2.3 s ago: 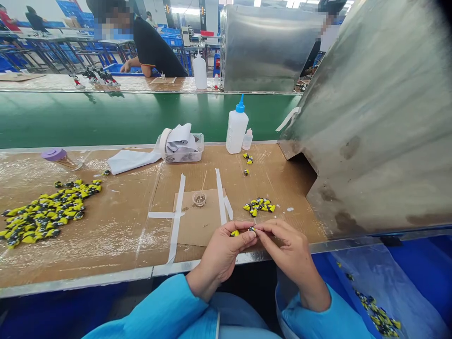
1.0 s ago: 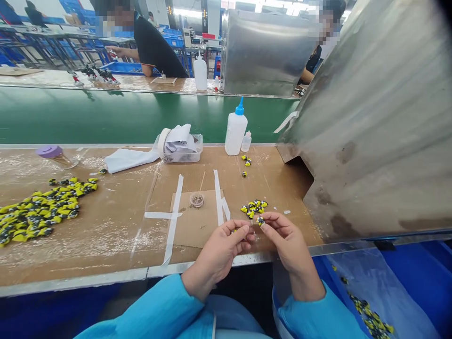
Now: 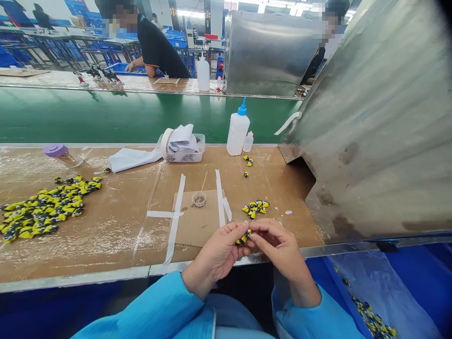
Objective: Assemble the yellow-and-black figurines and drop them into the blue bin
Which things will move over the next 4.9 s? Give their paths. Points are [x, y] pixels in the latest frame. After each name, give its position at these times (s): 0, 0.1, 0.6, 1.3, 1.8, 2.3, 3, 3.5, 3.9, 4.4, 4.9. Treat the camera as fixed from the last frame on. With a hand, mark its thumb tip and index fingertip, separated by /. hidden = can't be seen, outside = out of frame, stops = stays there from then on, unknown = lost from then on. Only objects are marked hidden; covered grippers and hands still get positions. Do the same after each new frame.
yellow-and-black figurine: hidden hidden [262, 214] [251, 228] [249, 227] [247, 228] [245, 227] [245, 227] [245, 227] [245, 229] [242, 227]
left hand: [249, 224]/[252, 231] [250, 225]/[251, 230] [247, 221]/[245, 221] [251, 226]/[254, 224] [249, 224]/[254, 224] [250, 223]/[254, 230] [247, 220]/[254, 227] [247, 220]/[254, 227] [245, 220]/[253, 229] [248, 222]/[256, 230] [241, 217]/[251, 228]
right hand: [254, 236]/[252, 229] [260, 228]/[256, 222] [262, 217]/[263, 213] [255, 231]/[250, 222] [254, 230]/[248, 222] [252, 231]/[248, 221] [250, 234]/[246, 219] [250, 232]/[247, 218] [252, 229]/[250, 217] [251, 226]/[248, 220] [257, 225]/[253, 217]

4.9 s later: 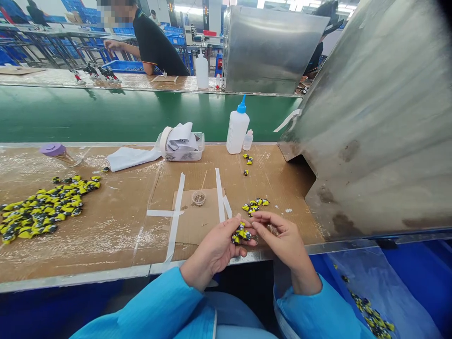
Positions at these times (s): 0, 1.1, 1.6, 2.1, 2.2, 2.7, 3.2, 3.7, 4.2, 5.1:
bunch of yellow-and-black figurines: [242, 235] [236, 224] [236, 226] [236, 228] [237, 230] [238, 237] [237, 236] [237, 237] [238, 238] [234, 230]
left hand: [242, 215]/[252, 227] [249, 223]/[247, 219] [247, 222]/[246, 220] [247, 222]/[247, 221] [246, 222]/[248, 220] [246, 226]/[248, 223] [246, 227]/[252, 223] [245, 228]/[248, 224] [246, 227]/[248, 224] [245, 223]/[247, 221]
right hand: [257, 223]/[254, 216] [253, 227]/[247, 220] [252, 227]/[251, 220] [250, 229]/[251, 221] [250, 230]/[251, 221] [250, 231]/[250, 221] stops

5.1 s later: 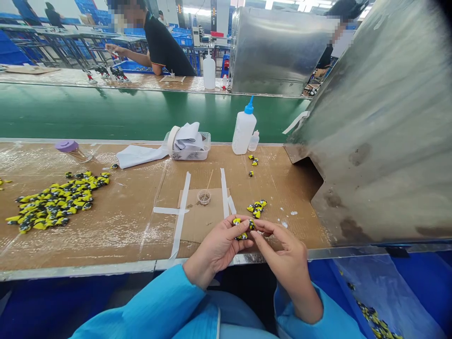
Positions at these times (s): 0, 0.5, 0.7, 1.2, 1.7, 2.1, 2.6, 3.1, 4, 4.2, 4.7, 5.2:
bunch of yellow-and-black figurines: [239, 229] [237, 225] [235, 227] [234, 232] [235, 230] [239, 240] [238, 236] [240, 241] [234, 229] [236, 229] [241, 241] [241, 241]
yellow-and-black figurine: [252, 226] [256, 204] [258, 185] [248, 169] stops
yellow-and-black figurine: hidden hidden hidden [260, 204] [264, 211] [254, 223] [252, 224] [254, 226] hidden hidden hidden hidden
yellow-and-black figurine: hidden hidden hidden hidden hidden hidden hidden hidden [264, 212] [262, 212] [256, 219] [250, 226]
left hand: [251, 223]/[252, 221] [249, 222]/[247, 219] [246, 219]/[244, 219] [237, 211]/[242, 217] [247, 218]/[245, 219] [249, 220]/[251, 228] [249, 222]/[247, 224] [254, 225]/[251, 232] [239, 212]/[238, 216] [243, 214]/[242, 217] [250, 223]/[254, 229] [250, 220]/[252, 228]
right hand: [257, 233]/[255, 223] [261, 212]/[258, 208] [261, 185]/[259, 184] [266, 210]/[259, 200] [264, 214]/[263, 203] [258, 227]/[253, 210] [257, 226]/[251, 216] [258, 221]/[248, 216] [259, 212]/[257, 206] [259, 214]/[260, 206] [255, 226]/[250, 210] [256, 228]/[252, 224]

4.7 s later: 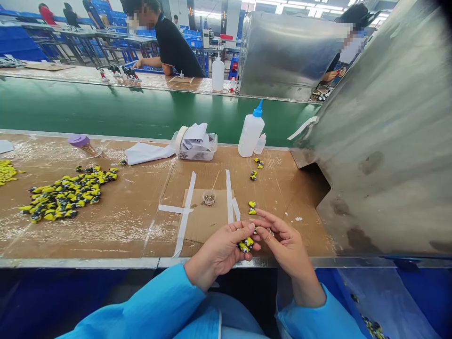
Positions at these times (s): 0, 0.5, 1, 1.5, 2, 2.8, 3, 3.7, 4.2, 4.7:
bunch of yellow-and-black figurines: [246, 244] [246, 244] [246, 246] [246, 246] [243, 239] [245, 240] [247, 242] [245, 244] [246, 244] [254, 225]
yellow-and-black figurine: [261, 222] [255, 229] [255, 231] [256, 231] hidden hidden hidden hidden hidden hidden
yellow-and-black figurine: [260, 212] [260, 212] [260, 212] [260, 212] [261, 212] [259, 222] [257, 226] [253, 230] [253, 230] hidden
left hand: [255, 226]/[259, 232] [255, 223]/[257, 231] [254, 223]/[259, 233] [256, 222]/[259, 233] [252, 221]/[252, 223] [254, 222]/[257, 228] [257, 224]/[257, 231] [254, 220]/[255, 231] [254, 220]/[258, 233] [262, 218]/[262, 218]
right hand: [260, 230]/[256, 213] [261, 231]/[257, 228] [261, 230]/[257, 230] [261, 229]/[256, 230] [269, 217]/[267, 211] [260, 228]/[257, 221] [257, 231]/[255, 224] [253, 236]/[254, 229] [252, 235]/[253, 231] [266, 222]/[260, 216]

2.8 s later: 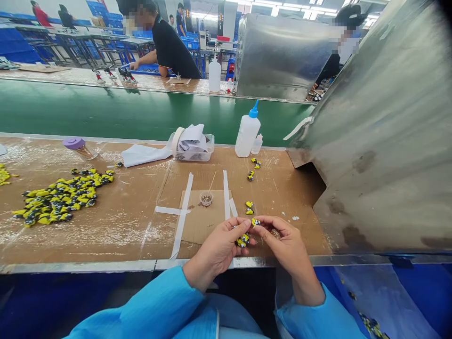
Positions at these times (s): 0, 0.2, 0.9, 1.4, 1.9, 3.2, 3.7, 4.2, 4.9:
bunch of yellow-and-black figurines: [242, 240] [243, 242] [242, 244] [243, 244] [251, 225] hidden hidden hidden hidden
yellow-and-black figurine: [255, 222] [254, 226] [249, 230] [249, 230] hidden hidden hidden hidden hidden
yellow-and-black figurine: [249, 212] [249, 212] [249, 212] [249, 212] [249, 212] [249, 212] [249, 212] [249, 208] [254, 229]
left hand: [251, 222]/[254, 228] [254, 225]/[253, 231] [250, 220]/[252, 231] [251, 221]/[254, 233] [258, 218]/[258, 218] [298, 270]/[305, 267] [269, 249]/[272, 242] [249, 221]/[240, 211] [255, 229]/[250, 225]
right hand: [257, 228]/[254, 221] [254, 231]/[252, 224] [250, 236]/[251, 230] [249, 235]/[250, 231] [262, 222]/[257, 216] unknown

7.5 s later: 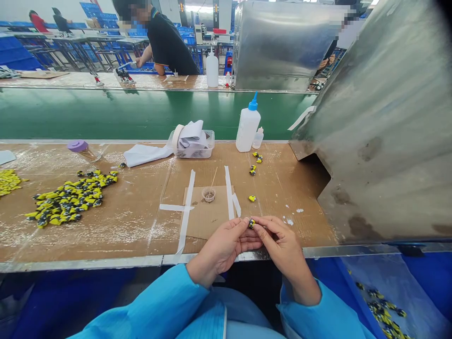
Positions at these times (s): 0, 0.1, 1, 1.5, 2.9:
yellow-and-black figurine: [251, 223] [252, 223] [242, 227] [237, 229] [243, 233]
yellow-and-black figurine: [252, 199] [252, 199] [249, 213] [246, 214] [244, 222]
left hand: [250, 218]/[258, 226] [250, 218]/[258, 226] [249, 214]/[247, 212] [246, 212]/[252, 219] [246, 209]/[256, 220]
right hand: [257, 227]/[250, 220] [257, 227]/[250, 221] [255, 219]/[245, 210] [251, 220]/[247, 214] [248, 228]/[242, 220]

